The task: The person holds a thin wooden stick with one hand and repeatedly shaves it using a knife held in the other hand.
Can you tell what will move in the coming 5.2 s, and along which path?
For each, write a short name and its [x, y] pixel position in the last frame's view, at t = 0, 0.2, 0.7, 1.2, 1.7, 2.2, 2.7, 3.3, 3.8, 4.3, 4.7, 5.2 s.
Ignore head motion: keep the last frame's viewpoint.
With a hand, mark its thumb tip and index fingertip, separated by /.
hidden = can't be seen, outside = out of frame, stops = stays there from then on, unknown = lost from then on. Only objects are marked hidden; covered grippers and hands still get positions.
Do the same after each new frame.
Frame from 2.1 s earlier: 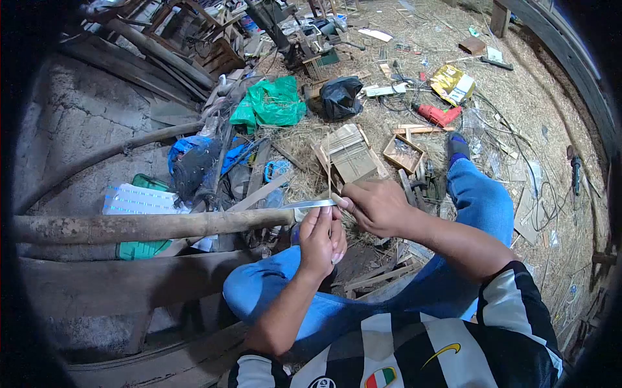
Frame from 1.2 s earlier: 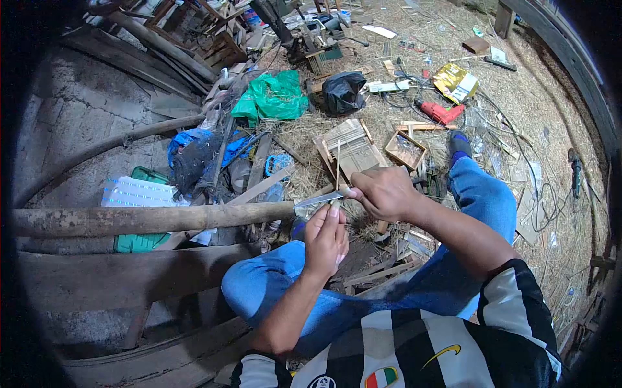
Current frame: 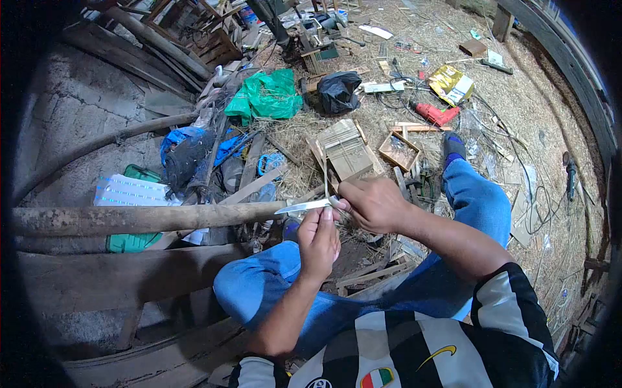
thin wooden stick: [327, 184] [331, 195] [336, 197] [332, 194] [330, 183] [334, 180] [329, 183] [329, 178] [328, 184] [328, 185] [331, 186] [335, 182]
knife with steel blade: [321, 204] [328, 183] [332, 180] [350, 151] [331, 166] [329, 199] [368, 134] [357, 142] [336, 177] [324, 202] [332, 172] [360, 129]
left hand: [326, 208]/[338, 216] [328, 214]/[338, 223] [330, 217]/[340, 227] [328, 220]/[340, 228] [328, 212]/[343, 219] [327, 211]/[341, 221] [329, 223]/[338, 224] stops
right hand: [341, 205]/[351, 195] [345, 190]/[356, 183] [346, 181]/[356, 177] [353, 154]/[356, 163] [351, 170]/[352, 173] [349, 198]/[358, 190] [370, 142]/[367, 158] [362, 151]/[361, 167] [352, 179]/[358, 179] [343, 202]/[352, 193] [352, 176]/[362, 176] [369, 137]/[375, 143]

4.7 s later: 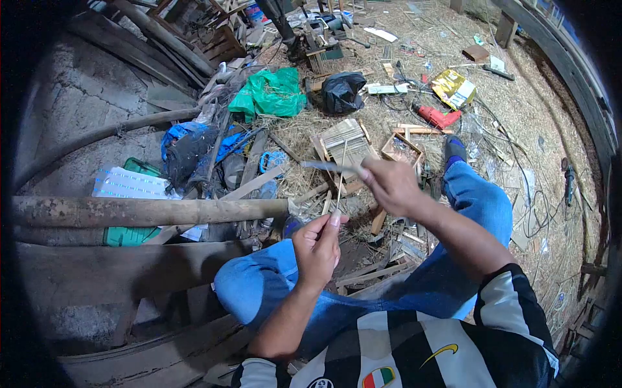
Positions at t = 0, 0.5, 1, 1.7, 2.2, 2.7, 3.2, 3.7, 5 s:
thin wooden stick: [341, 180] [345, 177] [334, 177] [338, 187] [328, 178] [338, 174] [330, 184] [336, 177] [335, 178]
knife with steel blade: [342, 168] [369, 127] [326, 207] [349, 167] [333, 192] [329, 204] [359, 149] [328, 200] [327, 211]
left hand: [336, 217]/[347, 220] [337, 215]/[349, 219] [331, 211]/[344, 213] [333, 220]/[344, 224] [327, 216]/[334, 216] [334, 214]/[340, 211] [331, 221]/[337, 220] [334, 218]/[340, 215] [332, 216]/[340, 213]
right hand: [362, 172]/[371, 172] [379, 135]/[383, 141] [349, 209]/[355, 197] [363, 168]/[374, 168] [351, 191]/[363, 188] [347, 204]/[356, 195] [366, 158]/[375, 164] [347, 200]/[359, 192] [345, 210]/[357, 200]

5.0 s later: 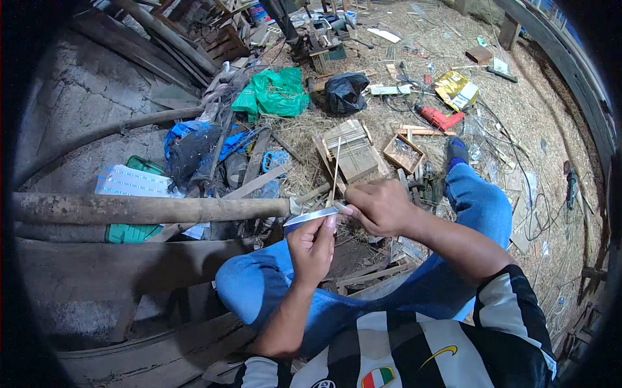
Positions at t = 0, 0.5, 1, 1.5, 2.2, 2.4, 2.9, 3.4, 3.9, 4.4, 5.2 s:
thin wooden stick: [335, 178] [336, 188] [335, 184] [334, 194] [339, 185] [335, 191] [332, 193] [343, 195] [343, 146] [337, 146] [330, 156]
knife with steel blade: [328, 211] [356, 144] [325, 213] [347, 161] [328, 200] [332, 186] [354, 134] [351, 121] [345, 143] [340, 133] [334, 129]
left hand: [332, 217]/[340, 213] [328, 222]/[340, 224] [328, 217]/[341, 224] [328, 223]/[341, 230] [334, 217]/[342, 220] [333, 217]/[341, 221] [326, 223]/[338, 229] [342, 204]/[353, 212] [338, 149]/[350, 167] [330, 151]/[342, 168] [323, 157]/[333, 170]
right hand: [345, 210]/[357, 201] [367, 150]/[378, 155] [345, 209]/[357, 203] [356, 168]/[367, 169] [345, 201]/[355, 196] [349, 187]/[359, 184] [362, 152]/[364, 162] [355, 141]/[355, 152] [367, 147]/[375, 141] [356, 134]/[368, 134] [349, 127]/[361, 134]

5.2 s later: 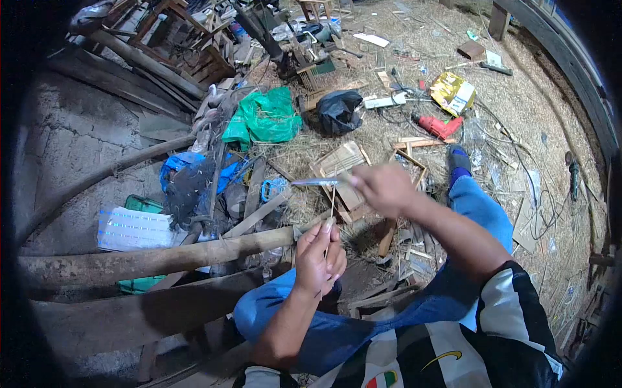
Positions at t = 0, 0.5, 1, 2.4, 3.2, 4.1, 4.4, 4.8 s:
thin wooden stick: [330, 221] [340, 225] [333, 222] [330, 232] [327, 239] [327, 230] [327, 230] [328, 222]
knife with steel blade: [332, 181] [346, 149] [336, 180] [329, 219] [341, 177] [335, 198] [330, 215] [324, 234]
left hand: [324, 223]/[335, 237] [329, 227]/[346, 241] [327, 221]/[342, 232] [323, 227]/[338, 237] [318, 241]/[331, 252] [319, 237]/[338, 242] [319, 238]/[338, 242] [323, 241]/[338, 244]
right hand: [348, 180]/[361, 181] [348, 171]/[354, 180] [357, 186]/[364, 189] [348, 220]/[359, 212] [349, 184]/[347, 184] [354, 204]/[360, 201] [351, 218]/[359, 212] [353, 234]/[356, 225]

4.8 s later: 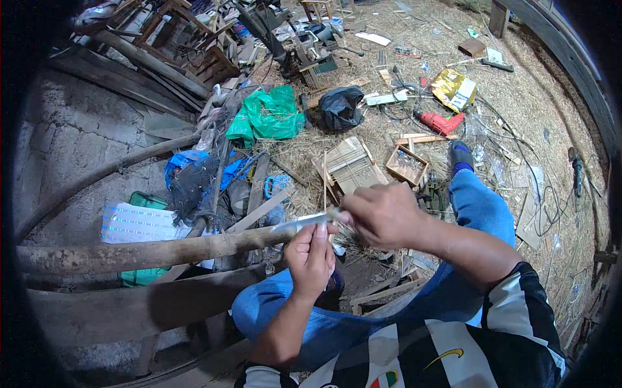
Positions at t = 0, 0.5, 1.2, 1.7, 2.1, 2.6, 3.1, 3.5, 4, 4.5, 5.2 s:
knife with steel blade: [321, 218] [334, 176] [346, 143] [342, 162] [324, 219] [334, 195] [329, 194] [350, 157] [320, 218] [324, 214] [331, 179]
right hand: [350, 218]/[353, 209] [353, 187]/[366, 182] [359, 154]/[370, 160] [351, 169]/[352, 169] [346, 222]/[356, 214] [346, 204]/[358, 199] [346, 196]/[358, 194] [360, 159]/[372, 164] [344, 220]/[357, 214] [345, 206]/[358, 202] [348, 184]/[361, 183]

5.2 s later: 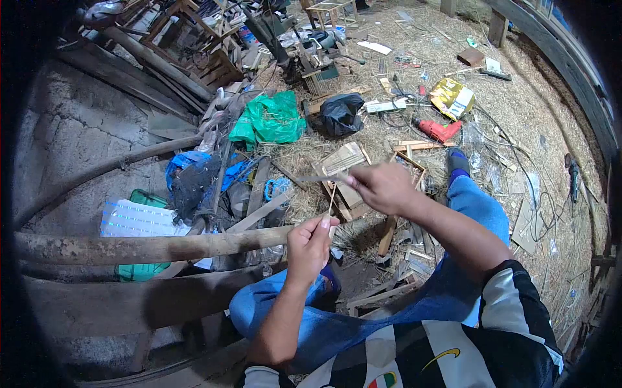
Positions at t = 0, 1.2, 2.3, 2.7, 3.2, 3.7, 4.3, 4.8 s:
thin wooden stick: [331, 200] [279, 207] [336, 181] [335, 175] [333, 179] [335, 187] [331, 182] [339, 172]
knife with steel blade: [332, 178] [354, 165] [355, 157] [327, 214] [331, 194] [355, 145] [325, 210] [328, 207]
left hand: [327, 220]/[337, 221] [247, 213]/[259, 209] [328, 219]/[339, 217] [327, 223]/[337, 219] [324, 218]/[333, 214] [324, 221]/[334, 218] [327, 218]/[329, 213] [330, 216]/[331, 211]
right hand: [348, 182]/[361, 182] [342, 185]/[353, 194] [365, 167]/[371, 169] [355, 216]/[358, 208] [352, 196]/[360, 191] [365, 156]/[374, 157] [346, 214]/[357, 208] [348, 212]/[358, 203]

